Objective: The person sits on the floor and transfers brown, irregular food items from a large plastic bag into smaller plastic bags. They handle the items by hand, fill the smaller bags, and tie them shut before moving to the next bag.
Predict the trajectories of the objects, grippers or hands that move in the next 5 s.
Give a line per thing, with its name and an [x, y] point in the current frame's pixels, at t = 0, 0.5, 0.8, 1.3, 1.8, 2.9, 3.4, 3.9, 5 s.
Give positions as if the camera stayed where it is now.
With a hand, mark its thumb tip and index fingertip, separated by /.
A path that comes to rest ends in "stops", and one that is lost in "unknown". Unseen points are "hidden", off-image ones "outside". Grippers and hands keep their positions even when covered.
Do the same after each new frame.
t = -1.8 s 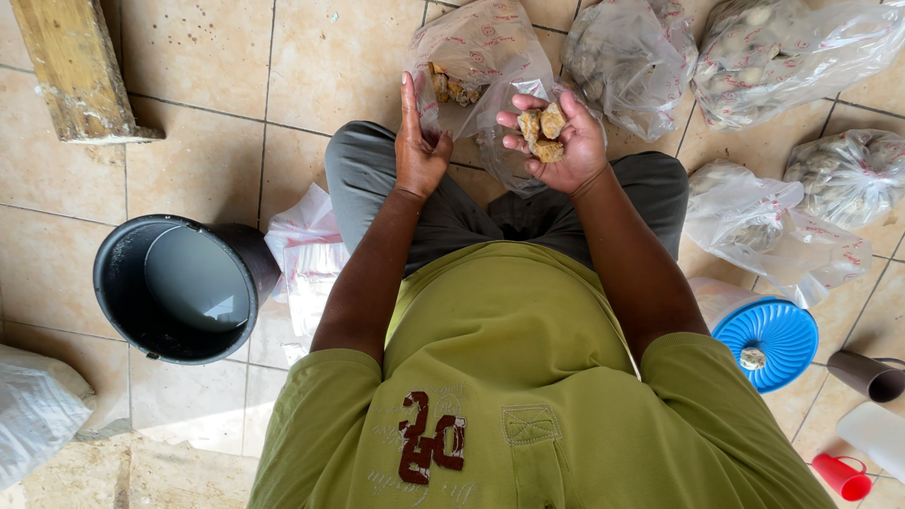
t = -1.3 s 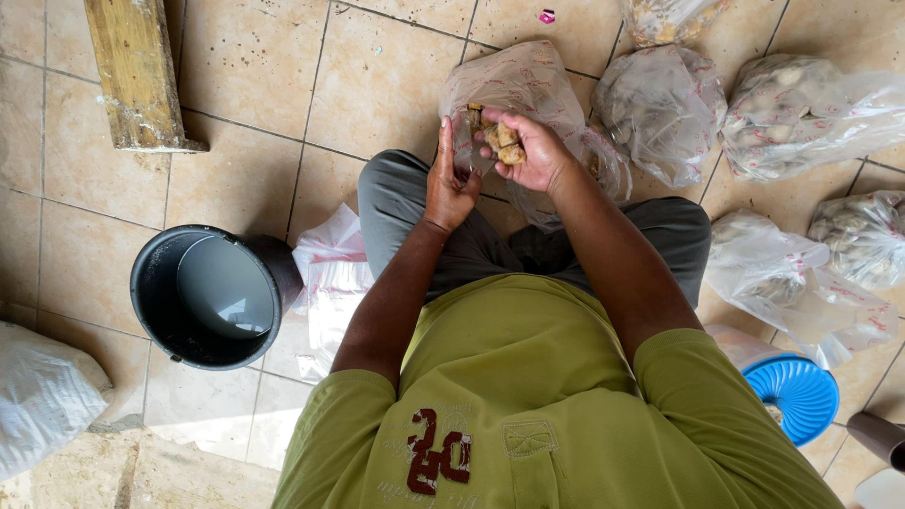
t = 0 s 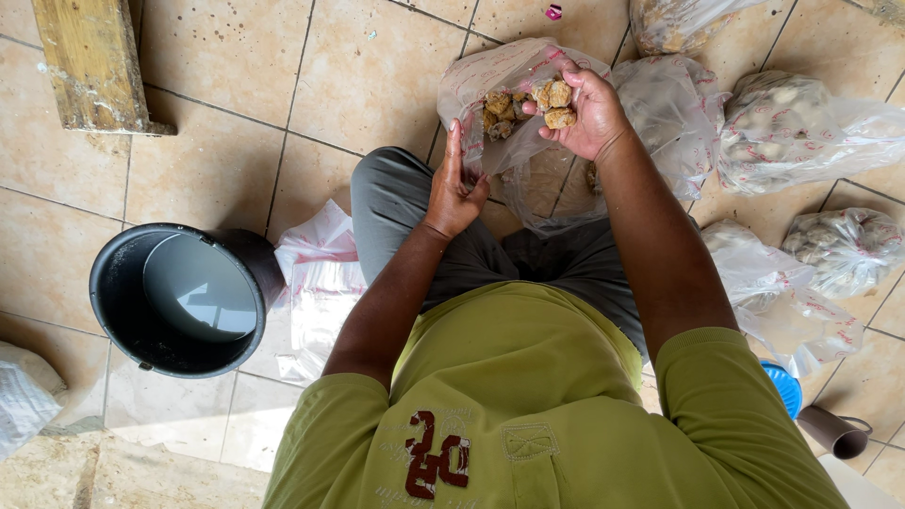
handful of brown food pieces: [556, 103] [553, 106] [554, 111] [527, 146] [526, 143] hidden hidden hidden hidden
clear plastic bag filled with brown food: [505, 88] [502, 89] [503, 89] [508, 91] [507, 88] [508, 97] [523, 63] [686, 169] [685, 333]
left hand: [484, 179]/[450, 119] [483, 176]/[448, 115] [485, 174]/[450, 114] [485, 177]/[451, 115] [489, 174]/[451, 115] [482, 165]/[451, 106] [465, 50]/outside [647, 220]/[671, 206] [640, 397]/[700, 371]
right hand: [571, 72]/[546, 50] [567, 75]/[545, 53] [568, 81]/[544, 60] [536, 126]/[507, 118] [540, 120]/[507, 114] [565, 126]/[602, 90] outside/[610, 10] unknown

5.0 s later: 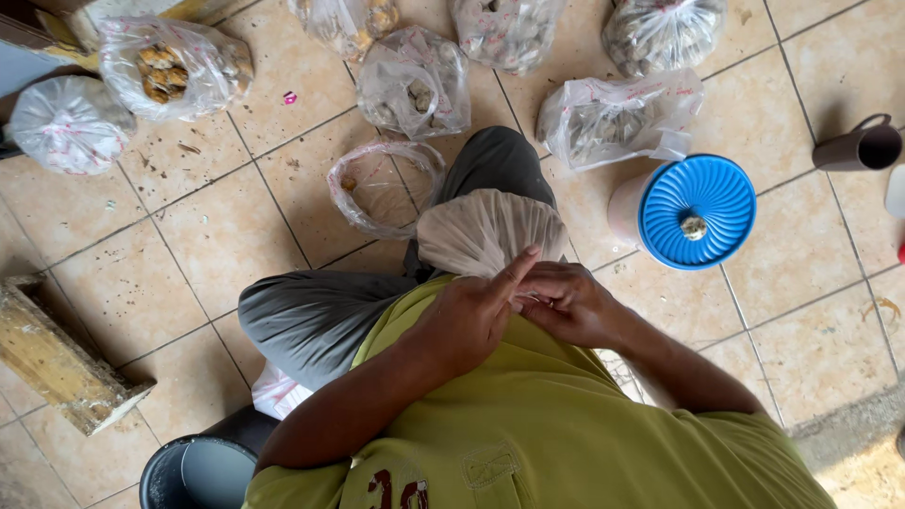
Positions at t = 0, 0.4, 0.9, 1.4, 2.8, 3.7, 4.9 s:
clear plastic bag filled with brown food: [489, 233] [493, 238] [490, 243] [473, 236] [483, 209] [499, 215] [619, 134]
left hand: [505, 310]/[527, 249] [480, 264]/[481, 261] [442, 237]/[437, 242] [512, 279]/[505, 280] [512, 234]/[528, 245] [496, 241]/[518, 204] [576, 135]/[589, 125]
right hand: [518, 304]/[510, 291] [550, 281]/[546, 274] [580, 271]/[574, 261] [581, 248]/[562, 248] [527, 244]/[520, 244] [538, 255]/[546, 253] [678, 127]/[674, 122]

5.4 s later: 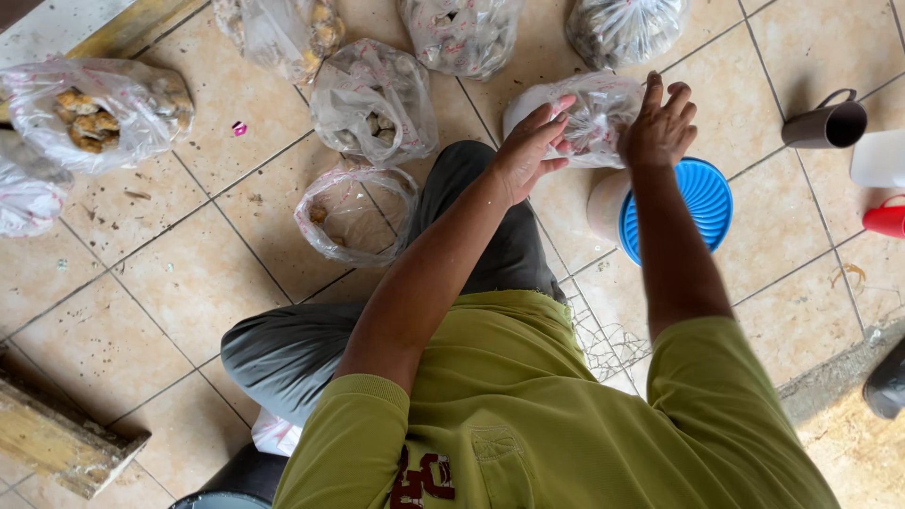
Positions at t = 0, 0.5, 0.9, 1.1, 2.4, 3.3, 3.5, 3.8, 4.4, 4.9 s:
clear red-printed carrier bag with grey food: [583, 122] [391, 211] [165, 264] [154, 283] [155, 338] [203, 298] [206, 292] [193, 299] [186, 306] [195, 299]
left hand: [562, 118]/[574, 97] [309, 194]/[329, 138] [117, 302]/[111, 251] [158, 321]/[154, 289] [196, 293]/[192, 282] [225, 274]/[215, 267] [229, 273]/[223, 271] [285, 276]/[287, 276] [224, 238]/[238, 246] [263, 266]/[220, 247]
right hand: [632, 127]/[663, 88] [570, 79]/[571, 77] [254, 79]/[241, 82] [192, 140]/[176, 137] [216, 242]/[218, 246] [281, 233]/[279, 233] [291, 228]/[289, 229] [278, 232]/[278, 232] [262, 262]/[259, 262] [283, 264]/[286, 262]

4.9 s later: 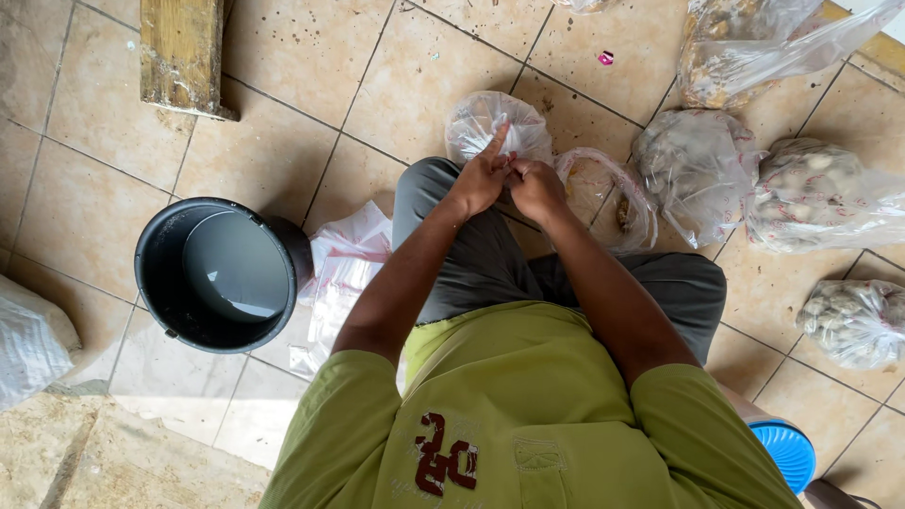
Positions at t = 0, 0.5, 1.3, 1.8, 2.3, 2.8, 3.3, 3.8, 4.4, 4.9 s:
left hand: [514, 163]/[508, 113] [502, 168]/[522, 129] [518, 146]/[521, 156] [498, 136]/[505, 150] [514, 138]/[528, 141] [512, 163]/[507, 164] [501, 170]/[508, 161] [491, 154]/[495, 144] [500, 160]/[506, 148] [493, 166]/[491, 163]
right hand: [505, 171]/[504, 171] [545, 178]/[549, 175] [527, 181]/[533, 174] [540, 164]/[544, 156] [517, 178]/[517, 168] [517, 161]/[514, 155] [508, 155]/[510, 147] [507, 164]/[508, 148] [507, 159]/[513, 143] [506, 171]/[508, 142]

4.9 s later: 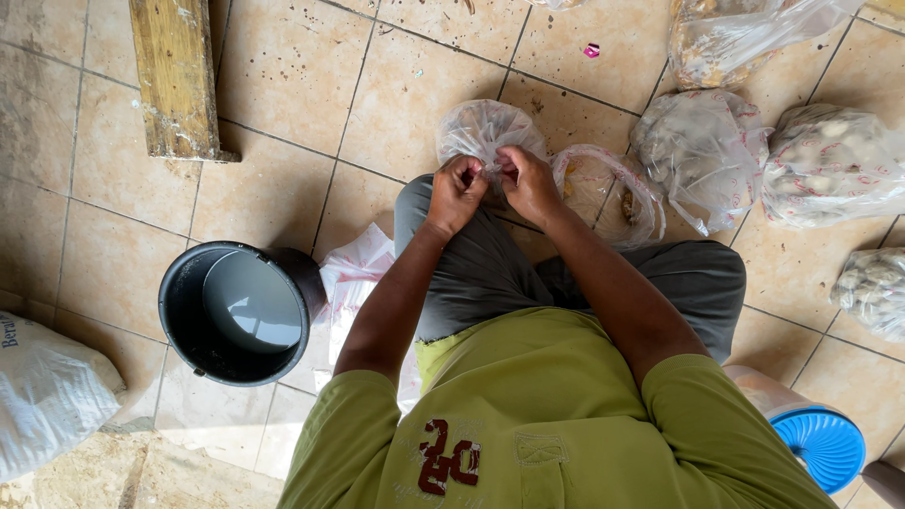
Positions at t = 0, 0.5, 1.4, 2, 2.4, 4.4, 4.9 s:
clear red-printed carrier bag with grey food: [489, 141] [489, 145] [738, 262] [872, 398] [881, 395] stops
nearly empty plastic bag with a few brown pieces: [607, 197] [607, 197] [607, 197] [607, 197] [607, 197] [618, 211] [620, 213]
left hand: [485, 174]/[483, 171] [444, 182]/[439, 179] [423, 167]/[408, 164] [421, 167]/[406, 166] [452, 172]/[438, 161] unknown
right hand: [501, 176]/[499, 147] [488, 160]/[490, 155] [803, 303]/[797, 292] outside [829, 314]/[837, 299] [615, 231]/[600, 224] [617, 231]/[602, 225]

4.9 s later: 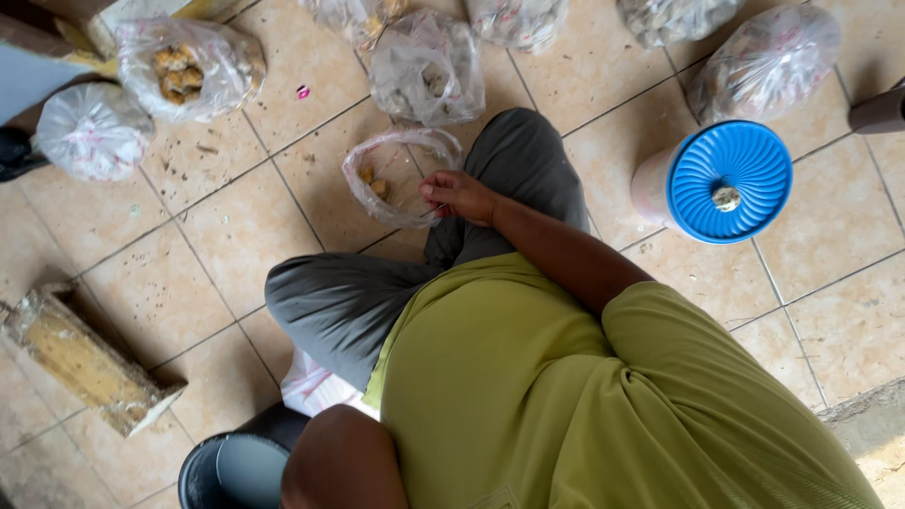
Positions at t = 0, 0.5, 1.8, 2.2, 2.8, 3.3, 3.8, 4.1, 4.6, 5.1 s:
nearly empty plastic bag with a few brown pieces: [400, 175] [399, 177] [367, 178] [366, 186] [352, 186] [362, 175] [362, 175] [374, 187] [294, 201] [242, 244]
right hand: [424, 185]/[418, 189] [425, 187]/[419, 192] [417, 162]/[402, 135] [418, 172]/[412, 145] [458, 126]/[464, 92] [506, 79]/[496, 82] [515, 75]/[507, 82] [484, 85]/[507, 57] [500, 72]/[516, 52] [472, 97]/[491, 69]

